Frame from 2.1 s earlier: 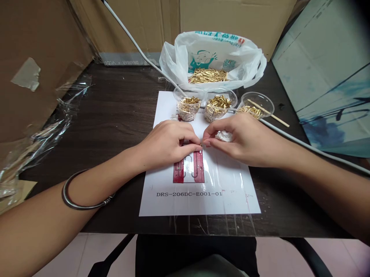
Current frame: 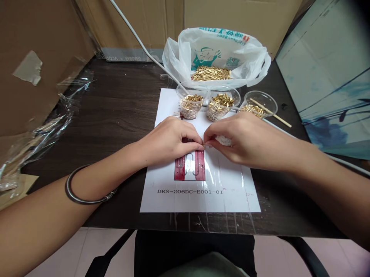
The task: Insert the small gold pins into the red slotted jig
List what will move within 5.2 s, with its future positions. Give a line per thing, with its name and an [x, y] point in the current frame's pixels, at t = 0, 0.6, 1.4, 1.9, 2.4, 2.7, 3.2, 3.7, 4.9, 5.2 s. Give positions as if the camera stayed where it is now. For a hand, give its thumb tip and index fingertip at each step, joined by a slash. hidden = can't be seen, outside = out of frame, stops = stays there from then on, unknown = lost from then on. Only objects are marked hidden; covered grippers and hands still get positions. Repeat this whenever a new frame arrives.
crumpled white tissue: [223, 140] [222, 138] [221, 135] [224, 137] [226, 130] [231, 123] [235, 124] [260, 110] [204, 69] [200, 79]
small gold pin: hidden hidden hidden [206, 140] [206, 136] [206, 130] [206, 130] [220, 121] hidden hidden
left hand: [201, 147]/[204, 151] [203, 145]/[204, 149] [198, 145]/[203, 147] [198, 139]/[205, 140] [200, 136]/[200, 142] [199, 136]/[202, 141] [200, 134]/[203, 137] [206, 138]/[206, 132] [203, 142]/[204, 144] [201, 141]/[203, 145]
right hand: [215, 144]/[208, 147] [216, 141]/[208, 144] [209, 140]/[206, 142] [218, 141]/[211, 145] [215, 134]/[212, 140] [216, 129]/[211, 133] [218, 130]/[213, 133] [233, 118]/[227, 122] [197, 85]/[193, 88] [191, 93]/[192, 94]

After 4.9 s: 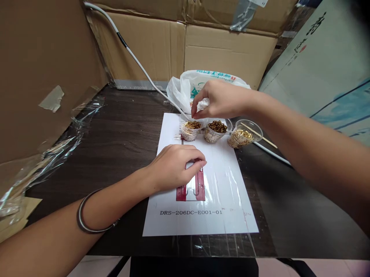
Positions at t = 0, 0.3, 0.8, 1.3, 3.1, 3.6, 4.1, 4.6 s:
crumpled white tissue: [203, 105] [200, 111] [207, 111] [221, 110] [222, 121] [227, 112] hidden hidden
left hand: [203, 164]/[204, 165] [202, 163]/[203, 166] [202, 157]/[200, 159] [199, 151]/[197, 152] [200, 157]/[201, 159] [199, 160]/[200, 163] stops
right hand: [197, 116]/[194, 117] [193, 122]/[193, 121] [199, 118]/[197, 120] [206, 120]/[202, 122] [218, 129]/[214, 128] [221, 118]/[214, 116] unknown

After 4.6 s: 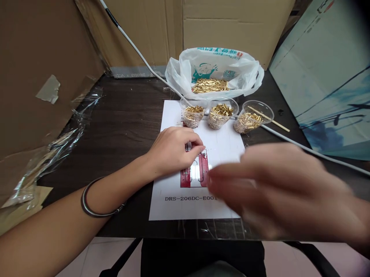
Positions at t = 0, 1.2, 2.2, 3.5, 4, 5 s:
crumpled white tissue: hidden [226, 144] [225, 144] [226, 135] [212, 142] [218, 141]
right hand: [240, 201]/[225, 201] [206, 149]/[205, 149] [207, 149]/[206, 149] [214, 135]/[217, 138] [207, 145]/[207, 141] [209, 147]/[206, 136]

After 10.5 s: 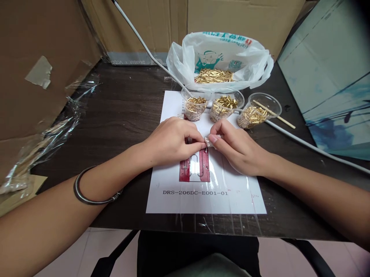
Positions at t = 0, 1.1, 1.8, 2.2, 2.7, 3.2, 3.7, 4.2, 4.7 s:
crumpled white tissue: [213, 139] [219, 138] [218, 139] [219, 137] [219, 138] [220, 137] stops
right hand: [211, 138]/[213, 140] [208, 145]/[209, 143] stops

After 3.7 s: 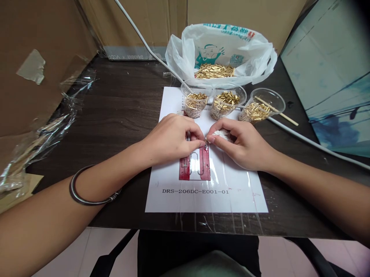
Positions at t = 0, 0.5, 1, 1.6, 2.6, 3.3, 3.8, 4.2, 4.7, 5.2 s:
crumpled white tissue: [223, 135] [223, 136] [222, 136] [222, 139] [222, 137] [223, 140] [222, 138] [222, 139] [221, 138] [335, 46]
right hand: [209, 141]/[210, 140] [210, 141]/[211, 140] [209, 142]/[210, 140] [209, 143]/[210, 142] [209, 142]/[208, 144] [208, 139]/[209, 142] [208, 140]/[210, 143] [209, 141]/[209, 143] [208, 142]/[206, 143] [301, 54]/[290, 57]

